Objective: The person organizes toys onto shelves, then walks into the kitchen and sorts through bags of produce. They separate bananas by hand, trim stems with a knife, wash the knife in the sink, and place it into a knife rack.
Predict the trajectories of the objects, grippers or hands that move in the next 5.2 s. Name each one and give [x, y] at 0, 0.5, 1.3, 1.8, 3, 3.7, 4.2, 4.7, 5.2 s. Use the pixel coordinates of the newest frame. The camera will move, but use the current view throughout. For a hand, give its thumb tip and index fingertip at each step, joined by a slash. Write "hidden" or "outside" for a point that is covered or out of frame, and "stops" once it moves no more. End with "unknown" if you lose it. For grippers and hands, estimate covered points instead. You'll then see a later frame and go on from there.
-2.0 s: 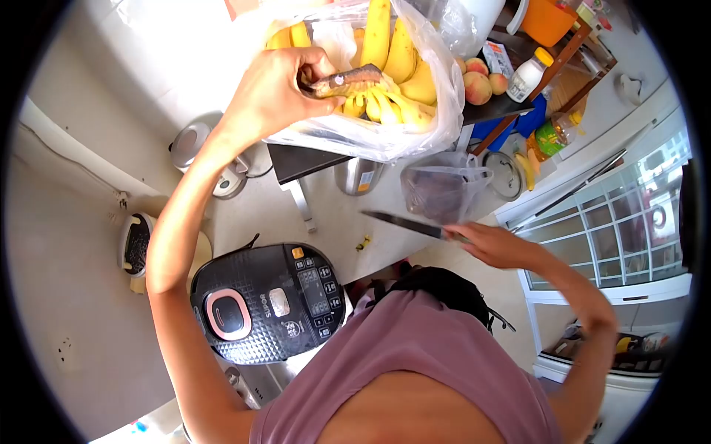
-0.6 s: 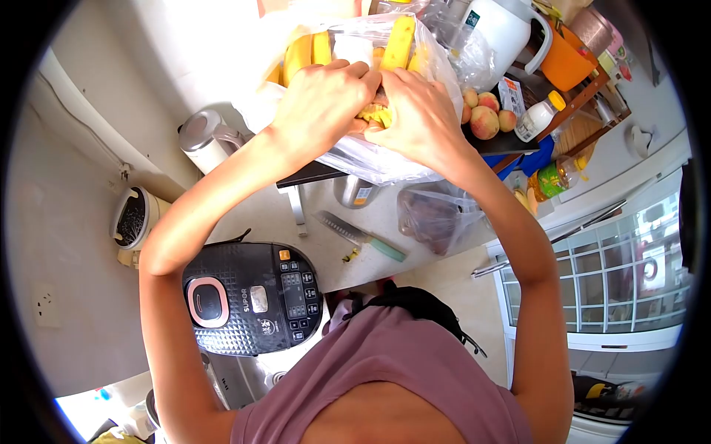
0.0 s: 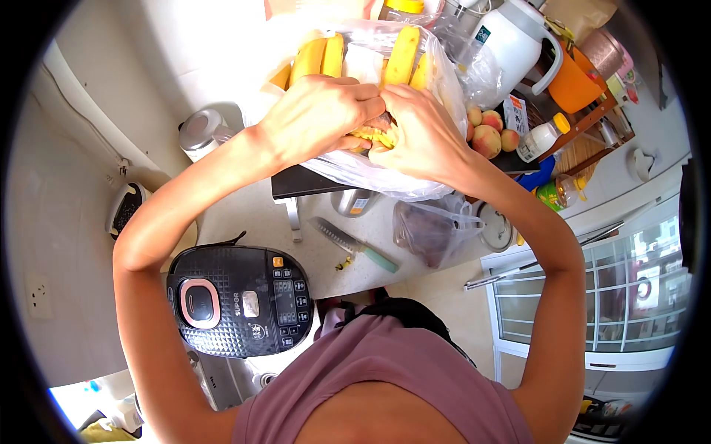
large banana bunch: [313, 64] [314, 65] [313, 60] [318, 65] [309, 79] [312, 81] [312, 92] stops
small banana bunch: [383, 135] [386, 131] [379, 118] [396, 139] [411, 153] [411, 153] [411, 153] [414, 145] [408, 144]
pair of bananas: [407, 60] [406, 65] [396, 58] [395, 59] [398, 63] [400, 77] [395, 98] [410, 57] outside
left hand: [360, 140]/[370, 114] [358, 135]/[370, 101] [348, 123]/[356, 94] [338, 136]/[345, 113] [331, 132]/[340, 107] [328, 140]/[342, 105] [386, 188]/[383, 161] [425, 166]/[393, 138] [414, 171]/[393, 134]
right hand: [373, 142]/[383, 111] [369, 141]/[384, 106] [371, 125]/[386, 102] [390, 137]/[396, 121] [366, 137]/[378, 133] [405, 106]/[381, 106] [418, 95]/[374, 95] [391, 44]/[379, 44] outside

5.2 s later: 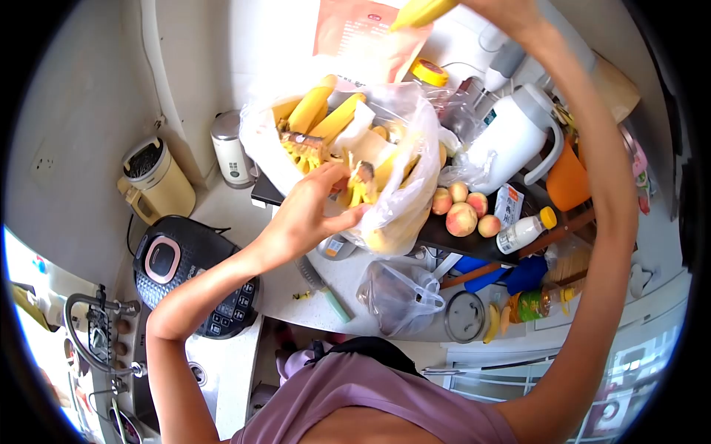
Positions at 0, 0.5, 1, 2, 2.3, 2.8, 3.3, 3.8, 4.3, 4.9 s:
small banana bunch: [378, 194] [395, 194] [395, 194] [379, 207] [382, 189] [397, 117] [455, 89] [483, 259] [460, 304] [478, 372]
pair of bananas: [424, 11] [557, 196] [486, 331] [486, 316] stops
translucent white plastic bag: [355, 172] [355, 172] [355, 172] [353, 177] [340, 172] [353, 171] [344, 166] stops
white paper sheet: [362, 133] [362, 133] [362, 133] [362, 133] [362, 133] [362, 133] [360, 141] [357, 151] [392, 182] [376, 109]
left hand: [361, 210]/[356, 175] [366, 203]/[360, 142] [379, 205]/[360, 143] [360, 249]/[350, 217] [357, 235]/[364, 213] [356, 248]/[369, 231] [388, 244]/[409, 190] [381, 232]/[469, 215] [408, 283]/[464, 256] [378, 174]/[404, 135]
right hand: outside [559, 214]/[575, 176] [483, 323]/[491, 324] [358, 181]/[374, 161] [368, 172]/[381, 163] [417, 61]/[423, 79] outside [594, 318]/[569, 248] [528, 363]/[524, 351] [536, 394]/[526, 381]

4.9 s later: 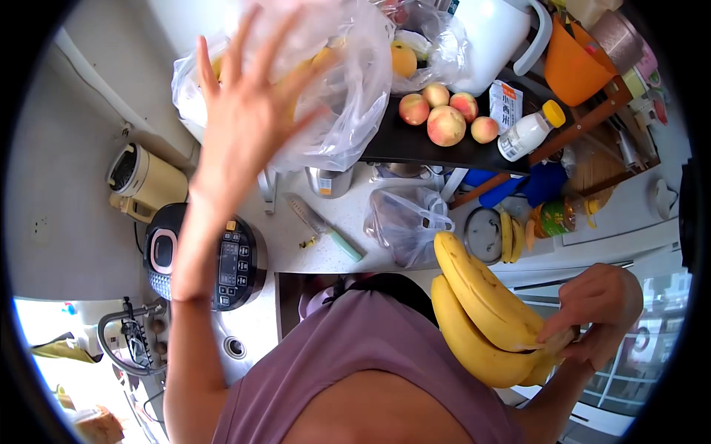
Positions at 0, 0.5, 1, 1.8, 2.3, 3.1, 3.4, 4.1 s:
large banana bunch: [222, 69] [222, 69] [222, 69] [222, 69] [222, 69] [273, 87] [265, 65] [251, 57]
small banana bunch: [489, 316] [482, 281] [450, 263] [320, 235] [297, 217] [305, 219] stops
translucent white plastic bag: [311, 105] [317, 107] [302, 112] stops
white paper sheet: [278, 28] [229, 47] stops
left hand: [311, 95]/[323, 43] [308, 127]/[313, 93] [322, 156]/[334, 143] [190, 160]/[185, 154] [200, 170]/[188, 147] [245, 113]/[260, 77] [241, 93]/[247, 47] [252, 57]/[238, 32]
right hand: [555, 353]/[541, 339] [547, 317]/[531, 301] [542, 305]/[522, 293] [342, 243]/[327, 236] [316, 227]/[309, 219] [322, 89]/[302, 76] [320, 52]/[302, 38] [306, 91]/[306, 89]

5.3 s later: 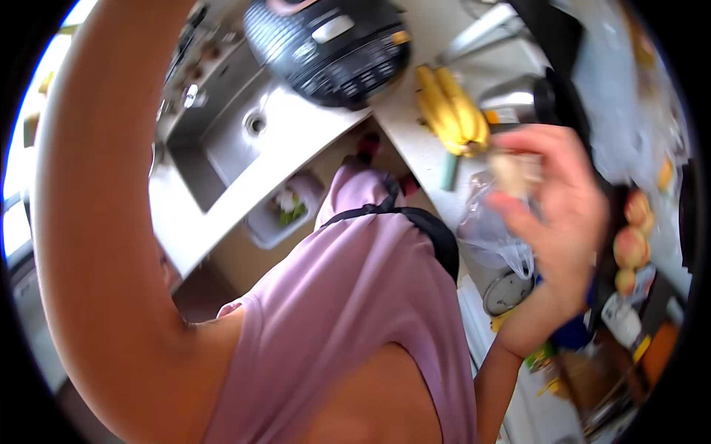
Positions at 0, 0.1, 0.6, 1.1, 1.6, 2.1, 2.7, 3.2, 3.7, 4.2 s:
large banana bunch: hidden hidden [628, 34] [605, 15] [600, 1] stops
translucent white plastic bag: [617, 105] [617, 105] [617, 105] [617, 105] [592, 59] [589, 45] [597, 55] stops
white paper sheet: hidden hidden hidden hidden hidden hidden [628, 59] outside [277, 218] [284, 212]
banana crown chunk: [395, 153] [373, 164] hidden hidden hidden hidden hidden hidden hidden hidden

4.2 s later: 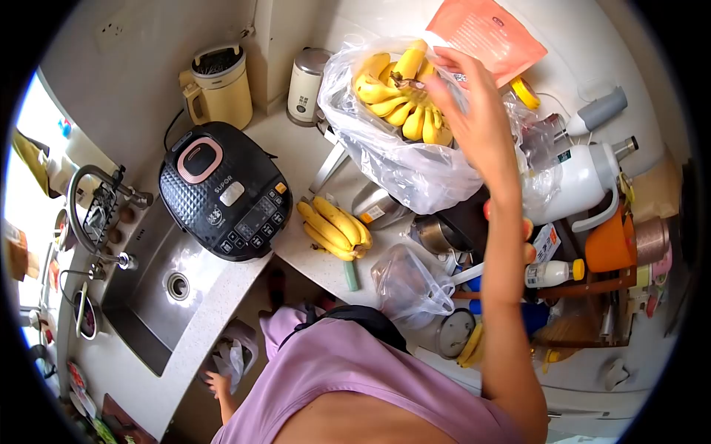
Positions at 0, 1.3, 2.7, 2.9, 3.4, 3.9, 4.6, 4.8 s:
large banana bunch: [405, 97] [532, 61] hidden [478, 39] [435, 82] [435, 129] stops
translucent white plastic bag: [400, 144] [403, 153] hidden [432, 117] [431, 119] [445, 162] stops
left hand: [230, 370]/[207, 370] [340, 136]/[354, 131] unknown
right hand: [424, 87]/[434, 67] [565, 19]/[560, 28] unknown

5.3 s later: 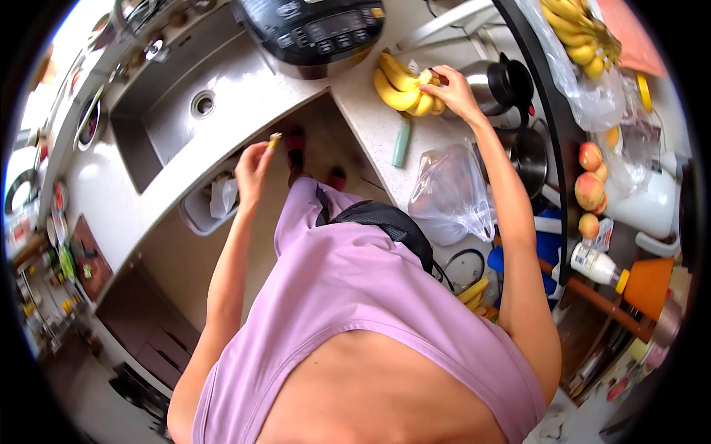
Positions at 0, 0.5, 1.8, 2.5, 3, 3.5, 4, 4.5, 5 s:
small banana bunch: [408, 89] [393, 83] [424, 145] [442, 157] hidden [618, 55] [623, 62] stops
small banana stem scrap: [273, 141] [207, 204] hidden hidden hidden hidden hidden hidden hidden
left hand: [272, 151]/[269, 146] [208, 202]/[204, 199] [421, 131]/[436, 121] [424, 100]/[435, 80] [265, 128]/[271, 119] [270, 153]/[274, 142] [234, 152]/[239, 135] [171, 185]/[163, 170] [285, 153]/[297, 138]
right hand: [420, 88]/[427, 77] [404, 79]/[409, 73] [428, 146]/[450, 137] [482, 181]/[500, 156] unknown

